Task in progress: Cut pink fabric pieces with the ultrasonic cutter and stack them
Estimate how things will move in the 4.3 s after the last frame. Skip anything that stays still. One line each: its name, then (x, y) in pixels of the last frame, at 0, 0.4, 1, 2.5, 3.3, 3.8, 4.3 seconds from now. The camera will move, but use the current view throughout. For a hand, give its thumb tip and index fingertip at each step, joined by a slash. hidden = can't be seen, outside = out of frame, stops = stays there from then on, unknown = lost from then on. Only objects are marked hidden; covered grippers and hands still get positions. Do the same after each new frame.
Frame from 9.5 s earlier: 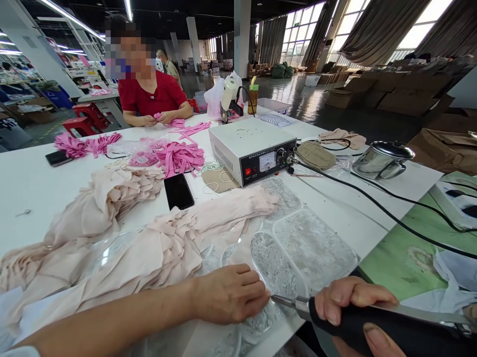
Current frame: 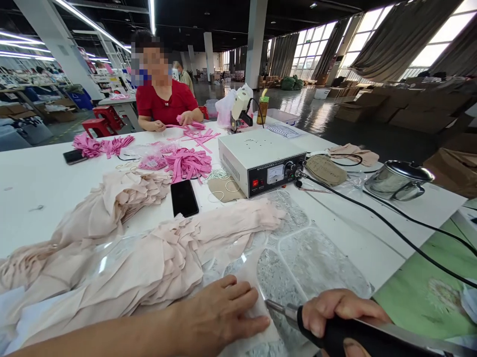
black handheld ultrasonic cutter: hidden (366, 336) (360, 331) (379, 325) (363, 288) (347, 288) (344, 284)
pale pink fabric piece: (250, 332) (250, 335) (248, 337) (239, 330) (234, 332) stops
left hand: (245, 332)/(267, 321) (245, 331)/(267, 322) (246, 336)/(268, 324) (246, 311)/(254, 303) (248, 312)/(253, 305) (246, 314)/(252, 305) (244, 315)/(253, 307)

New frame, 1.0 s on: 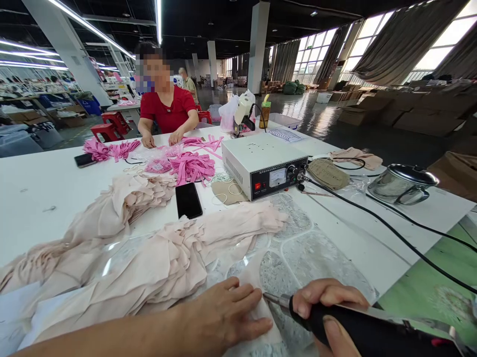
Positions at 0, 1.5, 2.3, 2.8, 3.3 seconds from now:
black handheld ultrasonic cutter: (361, 330) (381, 325) (364, 289) (348, 288) (346, 284)
pale pink fabric piece: (252, 337) (243, 330) (238, 331) stops
left hand: (250, 336)/(271, 325) (250, 311)/(257, 304) (251, 312)/(256, 306) (249, 314)/(256, 306) (248, 315)/(256, 308)
right hand: (320, 307)/(325, 311) (346, 300)/(341, 295) (324, 263)/(325, 258) stops

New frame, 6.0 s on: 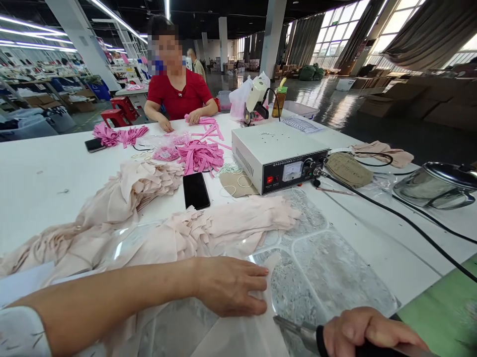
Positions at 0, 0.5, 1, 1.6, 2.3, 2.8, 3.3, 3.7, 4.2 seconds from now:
black handheld ultrasonic cutter: (376, 344) (372, 325) (371, 323) (376, 325) (372, 326) (374, 329) (376, 331) (384, 333) (377, 318)
left hand: (253, 316)/(255, 308) (254, 316)/(259, 309) (252, 315)/(258, 307) (254, 309)/(259, 309) (249, 314)/(265, 314) (251, 316)/(265, 316) (252, 318)/(264, 313) stops

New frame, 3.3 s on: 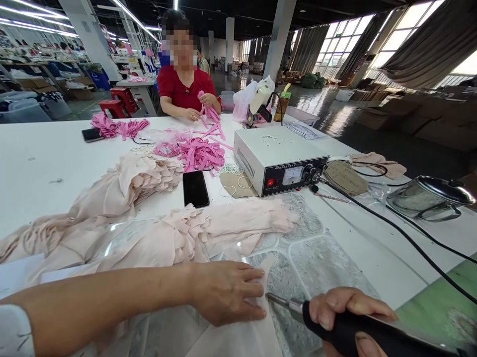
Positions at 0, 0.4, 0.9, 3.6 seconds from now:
black handheld ultrasonic cutter: (373, 335) (376, 338) (372, 324) hidden
pale pink fabric piece: (237, 337) (236, 331) (235, 330) (153, 309)
left hand: (247, 319)/(259, 315) (247, 319)/(260, 313) (249, 321)/(258, 314) (110, 326)/(141, 291)
right hand: (361, 322)/(353, 310) (355, 316)/(350, 311) (356, 305)/(350, 300) (198, 259)/(200, 254)

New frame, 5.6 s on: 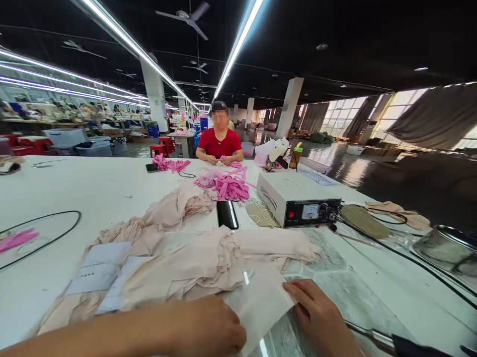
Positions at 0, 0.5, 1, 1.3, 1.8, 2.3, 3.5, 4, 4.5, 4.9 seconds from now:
black handheld ultrasonic cutter: (417, 350) (417, 350) (417, 350) (417, 350) (417, 350) (417, 350) (417, 350) (417, 344) (416, 338) (416, 334)
pale pink fabric piece: (259, 305) (280, 323) (283, 321) (282, 321) (264, 344) (263, 350) (262, 346) (262, 343) (256, 350) (252, 354)
left hand: (228, 349)/(227, 354) (264, 344)/(260, 349) (272, 319)/(280, 312) (283, 320)/(292, 317) (289, 339)/(301, 327) (292, 338)/(300, 326) (290, 346)/(306, 333) (291, 344)/(306, 333) (297, 342)/(304, 333) (297, 342)/(305, 334)
right hand: (299, 295)/(281, 286) (334, 320)/(308, 296) (327, 319)/(308, 297) (331, 324)/(316, 304) (338, 345)/(327, 326) (322, 331)/(321, 326) unknown

